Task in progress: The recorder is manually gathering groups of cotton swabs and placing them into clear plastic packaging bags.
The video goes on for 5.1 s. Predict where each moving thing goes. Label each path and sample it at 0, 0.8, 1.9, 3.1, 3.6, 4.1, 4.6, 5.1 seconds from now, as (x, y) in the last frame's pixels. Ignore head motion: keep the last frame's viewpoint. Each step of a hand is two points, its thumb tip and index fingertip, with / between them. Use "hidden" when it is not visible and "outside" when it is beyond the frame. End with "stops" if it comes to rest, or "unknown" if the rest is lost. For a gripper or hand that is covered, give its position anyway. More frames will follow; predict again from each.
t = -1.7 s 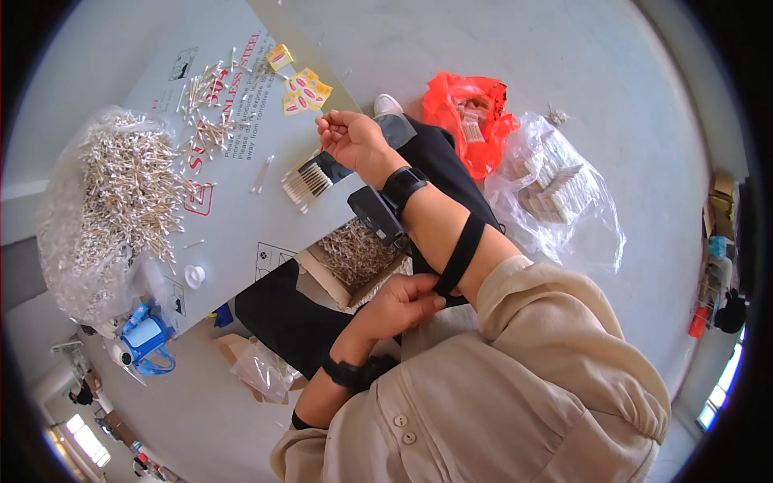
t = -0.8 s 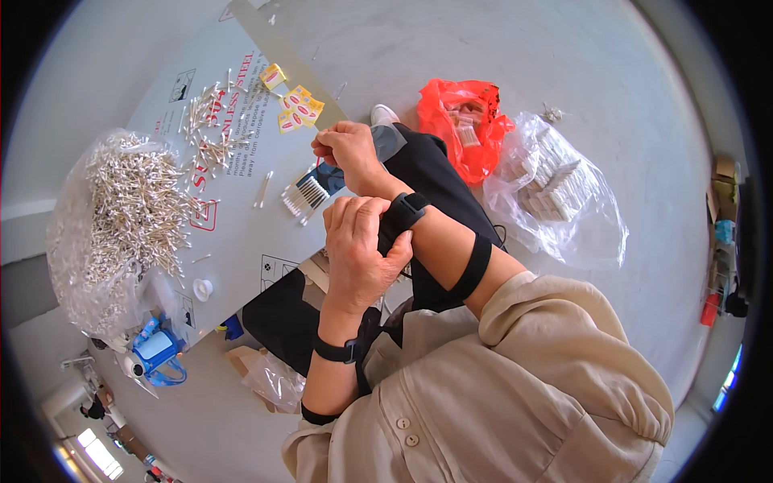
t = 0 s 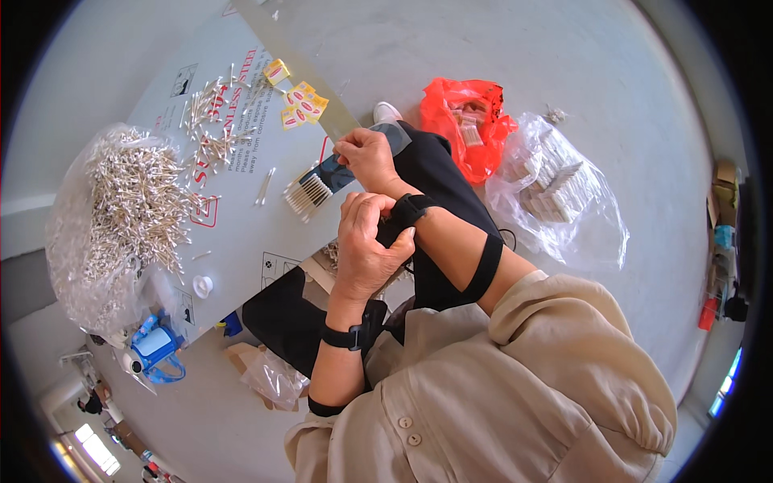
pair of cotton swabs: (265, 186) (265, 186) (265, 186) (265, 186) (272, 180) (301, 166) hidden hidden
left hand: (405, 231)/(392, 209) (417, 234)/(405, 212) (241, 186)/(247, 186) (266, 195)/(270, 197) (265, 192)/(257, 189) (300, 173)/(296, 170) (274, 191)/(270, 174) (320, 206)/(281, 177)
right hand: (336, 146)/(337, 151) (345, 128)/(344, 133) (314, 259)/(308, 243) (313, 269)/(304, 246) (333, 186)/(329, 166) (329, 164)/(323, 150) (308, 166)/(301, 153) (320, 152)/(309, 148)

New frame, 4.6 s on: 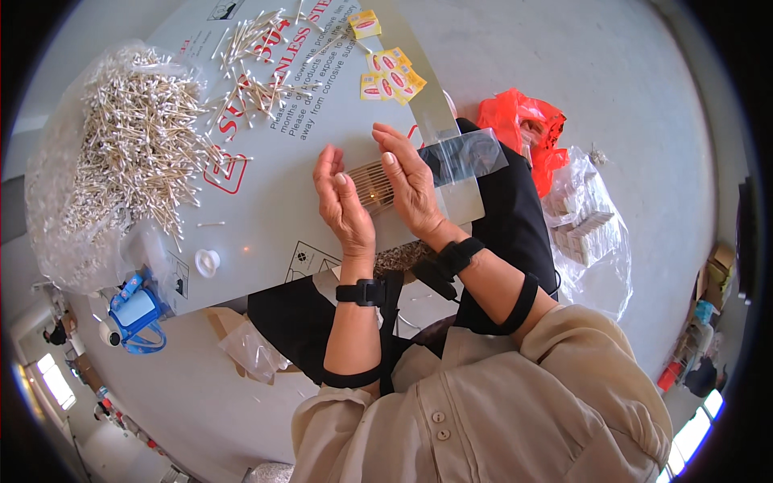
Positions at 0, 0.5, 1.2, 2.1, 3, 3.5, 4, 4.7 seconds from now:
row of cotton swabs: (370, 186) (377, 186) (378, 183) (383, 178) stops
left hand: (337, 173)/(329, 147) (382, 202)/(345, 156) (347, 169)/(328, 141) (402, 209)/(367, 167) unknown
right hand: (387, 154)/(378, 133) (404, 141)/(385, 130) (399, 151)/(385, 133) (411, 185)/(412, 185) (409, 177)/(407, 171) (405, 178)/(403, 172) (405, 173)/(400, 164) (397, 158)/(394, 155)

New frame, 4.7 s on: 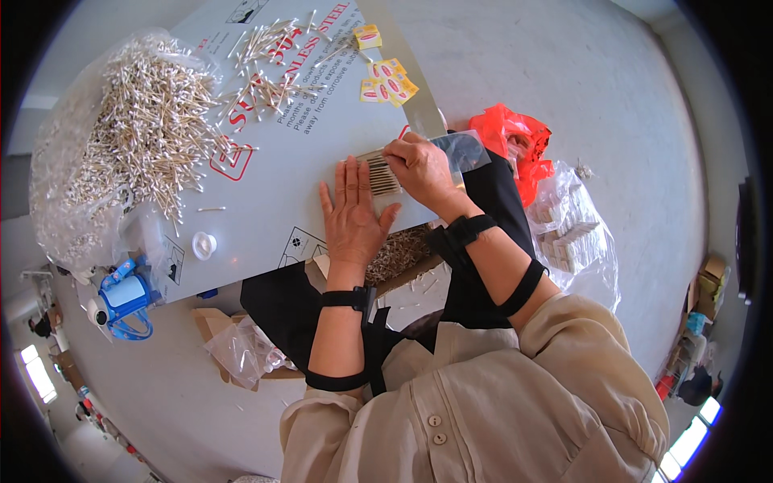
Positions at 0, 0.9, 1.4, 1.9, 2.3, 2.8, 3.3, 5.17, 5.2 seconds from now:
row of cotton swabs: (379, 175) (382, 176) (394, 169) (409, 165) (404, 165) (411, 158) (420, 158) (443, 161) (443, 159)
single cotton swab: (394, 144) (324, 121) stops
right hand: (390, 156)/(388, 155) (397, 196)/(382, 162) (412, 186)/(396, 161) (438, 168)/(440, 165) (415, 167)/(417, 165) (432, 158)/(438, 158) (427, 159)/(434, 160) (446, 147)/(442, 149) (446, 146)/(442, 149)

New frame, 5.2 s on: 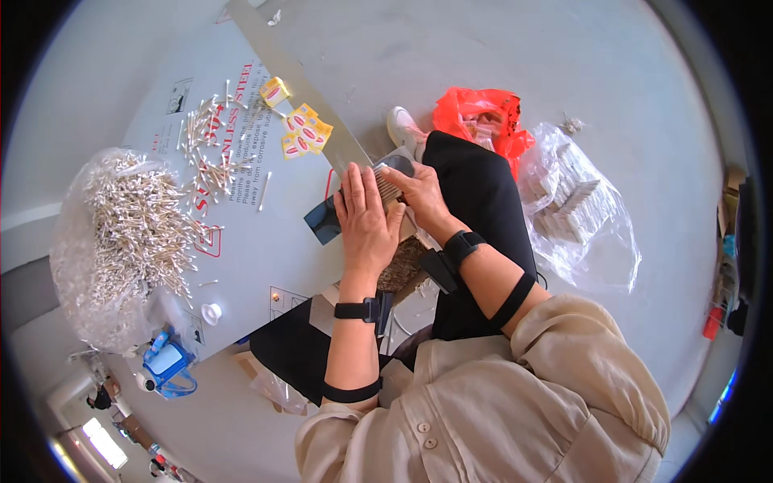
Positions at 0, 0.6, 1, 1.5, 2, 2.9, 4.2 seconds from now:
row of cotton swabs: (384, 185) (373, 190) stops
yellow paper label: (294, 145) (292, 144) (265, 160) (346, 206) (347, 203) (353, 209) (373, 190)
left hand: (397, 202)/(361, 167) (290, 153)/(276, 139) (276, 162)/(268, 167) (335, 198)/(340, 213) (332, 201)/(333, 215) (338, 206)/(338, 219) (354, 187)/(349, 196)

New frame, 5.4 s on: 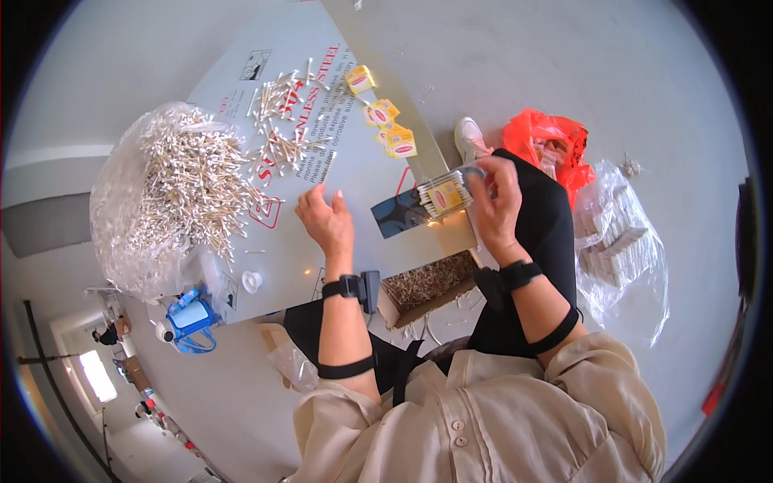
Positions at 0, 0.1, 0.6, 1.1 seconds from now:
single cotton swab: (329, 168) (329, 168) (350, 218) (349, 216)
left hand: (339, 195)/(325, 185) (329, 184)/(318, 176) (321, 204)/(316, 190) (329, 165)/(322, 159)
right hand: (471, 178)/(477, 170) (435, 200)/(437, 193) (368, 209)/(368, 206) (369, 210)/(369, 209)

